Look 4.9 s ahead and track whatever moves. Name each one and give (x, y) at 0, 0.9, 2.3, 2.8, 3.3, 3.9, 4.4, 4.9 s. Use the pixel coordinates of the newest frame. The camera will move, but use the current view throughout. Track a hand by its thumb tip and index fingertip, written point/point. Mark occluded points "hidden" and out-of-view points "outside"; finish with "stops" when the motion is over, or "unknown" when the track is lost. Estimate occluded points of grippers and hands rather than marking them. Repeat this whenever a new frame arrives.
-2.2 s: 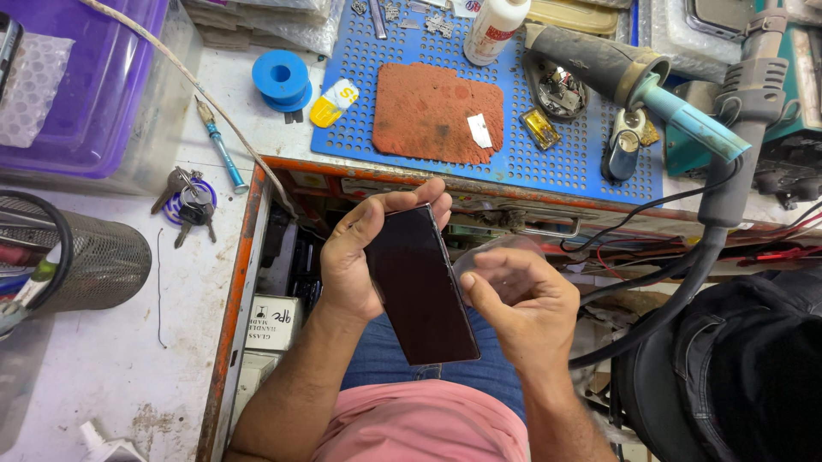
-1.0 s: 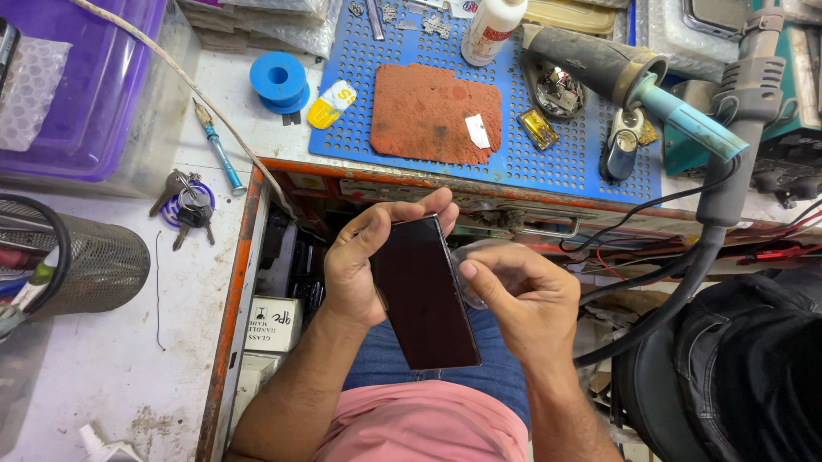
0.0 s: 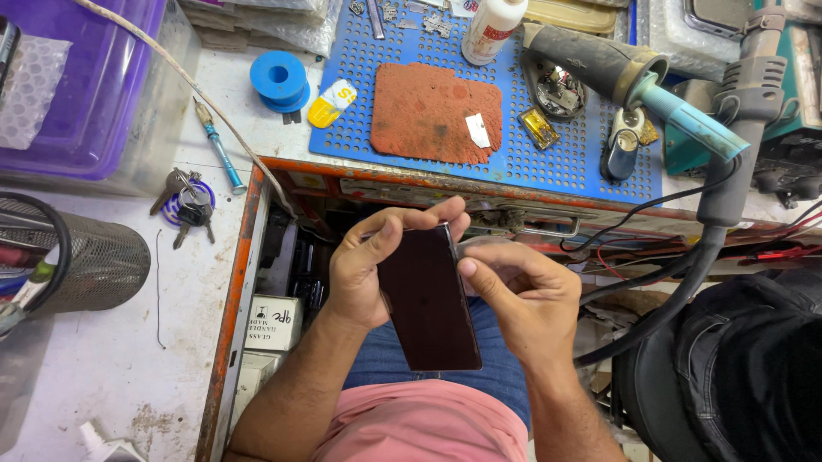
black smartphone with open back: (428, 298) (413, 366) (413, 381) (407, 385) (418, 383) (427, 383) (424, 391) (430, 400)
clear plastic pry disc: (488, 263) (456, 310) (451, 319) (450, 325) (457, 325) (457, 321) (464, 332) (469, 339)
left hand: (386, 221)/(427, 220) (383, 298)/(411, 301) (399, 312)/(414, 313) (436, 316)/(426, 311) (440, 315)/(430, 310) (436, 308)/(430, 309) (453, 321)/(444, 317) (454, 324)/(449, 324)
right hand: (467, 265)/(472, 252) (445, 318)/(441, 311) (437, 326)/(438, 328) (436, 337)/(438, 337) (442, 338)/(442, 336) (444, 335)/(446, 335) (450, 348)/(453, 347) (454, 356)/(454, 351)

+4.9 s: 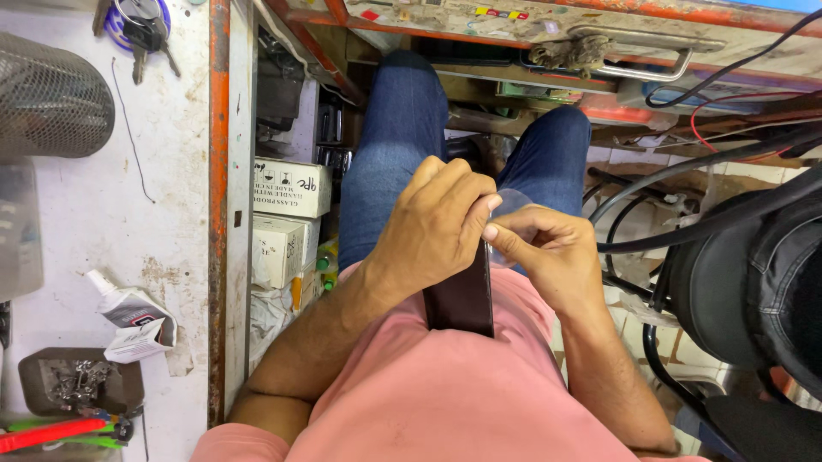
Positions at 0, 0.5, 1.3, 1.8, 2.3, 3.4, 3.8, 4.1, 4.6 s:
black smartphone with open back: (457, 276) (457, 278) (461, 282) (459, 285) (461, 288) (460, 293) (462, 290) (462, 288) (454, 274)
clear plastic pry disc: (510, 216) (513, 216) (512, 227) (512, 232) (513, 221) (514, 233) (513, 229) (515, 230) (506, 222)
left hand: (494, 197)/(487, 197) (493, 188)/(485, 189) (481, 203)/(486, 212) (479, 230)/(507, 201) (480, 228)/(500, 190) (483, 238)/(506, 183) (482, 234)/(508, 176) (482, 234)/(511, 196) (465, 200)/(488, 177)
right hand: (491, 233)/(490, 228) (495, 226)/(496, 222) (489, 241)/(493, 241) (493, 252)/(496, 252) (498, 233)/(502, 233) (497, 250)/(499, 252) (497, 244)/(498, 245) (498, 244)/(499, 245) (489, 224)/(489, 222)

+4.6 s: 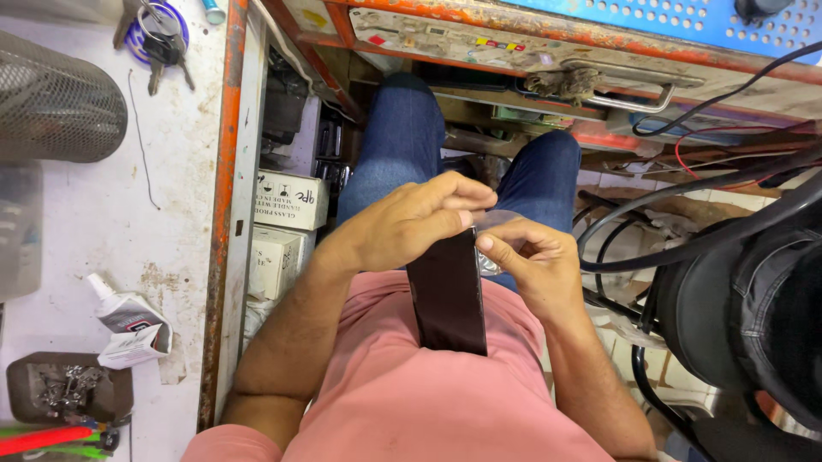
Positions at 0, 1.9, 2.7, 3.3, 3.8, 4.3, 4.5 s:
black smartphone with open back: (447, 289) (441, 266) (446, 270) (447, 271) (443, 271) stops
clear plastic pry disc: (498, 240) (475, 201) (483, 205) (484, 206) (478, 208) stops
white squeeze bottle with red label: hidden hidden (546, 227) (593, 200) hidden hidden hidden
left hand: (460, 217)/(482, 196) (428, 182)/(459, 186) (433, 200)/(459, 188) (432, 202)/(457, 189) (434, 198)/(461, 188) (430, 199)/(459, 188) (431, 207)/(454, 193)

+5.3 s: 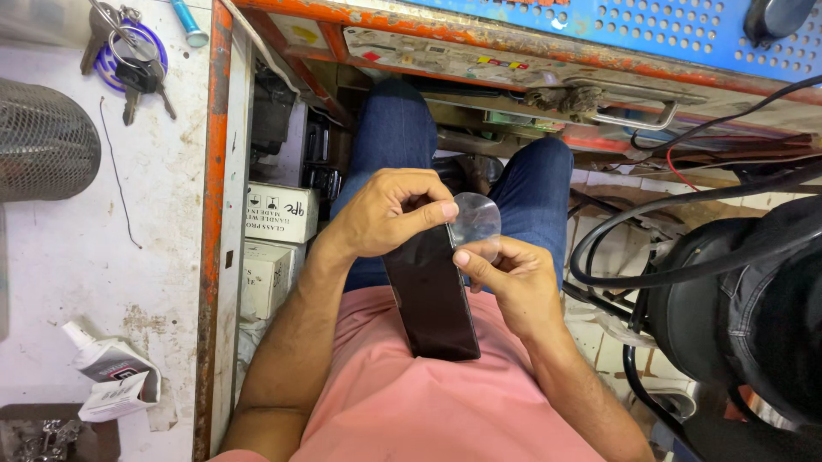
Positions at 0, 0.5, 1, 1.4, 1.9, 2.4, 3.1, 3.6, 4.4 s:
black smartphone with open back: (430, 290) (440, 304) (454, 307) (454, 310) (470, 326) (469, 328) (468, 332) (466, 334) (482, 339)
clear plastic pry disc: (474, 228) (495, 257) (503, 249) (520, 264) (537, 271) (532, 272) (527, 276) (525, 280) (532, 276)
left hand: (452, 211)/(446, 215) (474, 235)/(466, 234) (478, 229)/(474, 227) (502, 241)/(495, 237) (514, 252)/(506, 249) (508, 254)/(501, 252) (502, 258)/(496, 259) (500, 257)/(494, 258) (504, 257)/(503, 256)
right hand: (462, 257)/(460, 253) (478, 284)/(481, 287) (490, 279)/(490, 277) (498, 293)/(498, 293) (521, 302)/(520, 295) (515, 301)/(514, 295) (511, 305)/(510, 301) (508, 310)/(507, 304) (520, 306)/(520, 296)

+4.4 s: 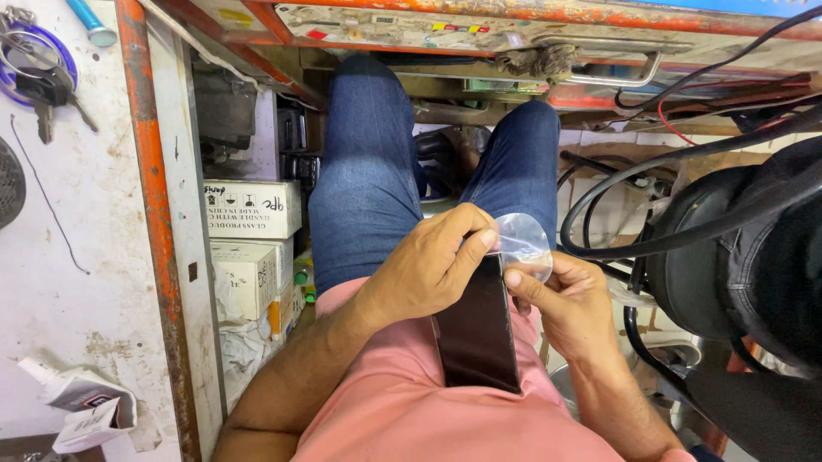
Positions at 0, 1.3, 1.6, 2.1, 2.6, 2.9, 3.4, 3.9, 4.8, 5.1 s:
black smartphone with open back: (473, 321) (469, 327) (472, 331) (482, 328) (492, 307) (462, 271) outside (425, 224) (414, 220) (410, 223)
clear plastic pry disc: (523, 249) (527, 262) (531, 278) (548, 287) (562, 262) (544, 241) outside (516, 157) (500, 122) (503, 127)
left hand: (489, 234)/(488, 234) (498, 255)/(494, 252) (508, 263)/(501, 261) (498, 266)/(498, 262) (454, 215)/(517, 236) (432, 171)/(503, 199) outside (370, 81)/(459, 112) (341, 88)/(432, 106) (326, 85)/(423, 107)
right hand: (513, 280)/(513, 270) (517, 296)/(516, 293) (518, 309)/(518, 307) (530, 257)/(529, 244) (551, 246)/(549, 225) (532, 215)/(527, 201) outside (488, 117)/(489, 109) (494, 91)/(494, 52) (484, 141)/(506, 64)

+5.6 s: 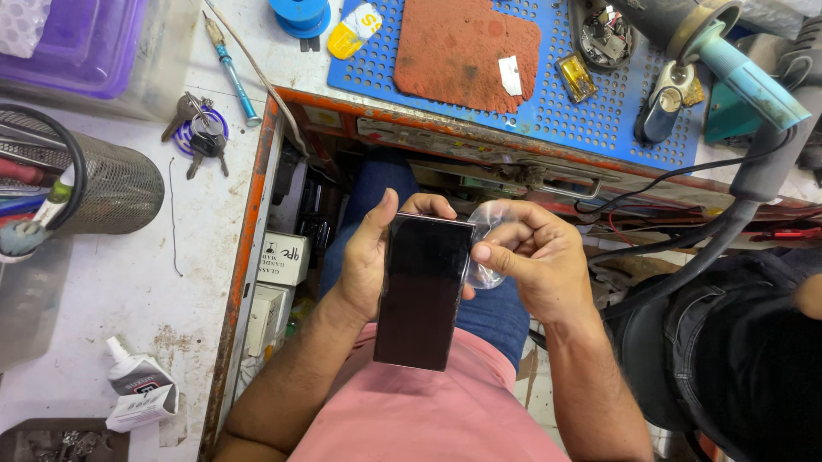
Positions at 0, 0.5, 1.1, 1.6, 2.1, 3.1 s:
black smartphone with open back: (423, 293) (426, 324) (404, 338) (368, 363) (374, 310) (418, 252)
clear plastic pry disc: (489, 245) (485, 284) (460, 305) (391, 351) (404, 287) (352, 229)
left hand: (385, 187)/(446, 211) (392, 242)/(447, 255) (357, 256)/(418, 270) (289, 301)/(348, 307) (293, 251)/(352, 251) (356, 208)/(446, 187)
right hand: (483, 249)/(489, 209) (476, 278)/(476, 275) (458, 322)/(453, 292) (533, 301)/(526, 291) (442, 402)/(427, 349) (454, 335)/(498, 303)

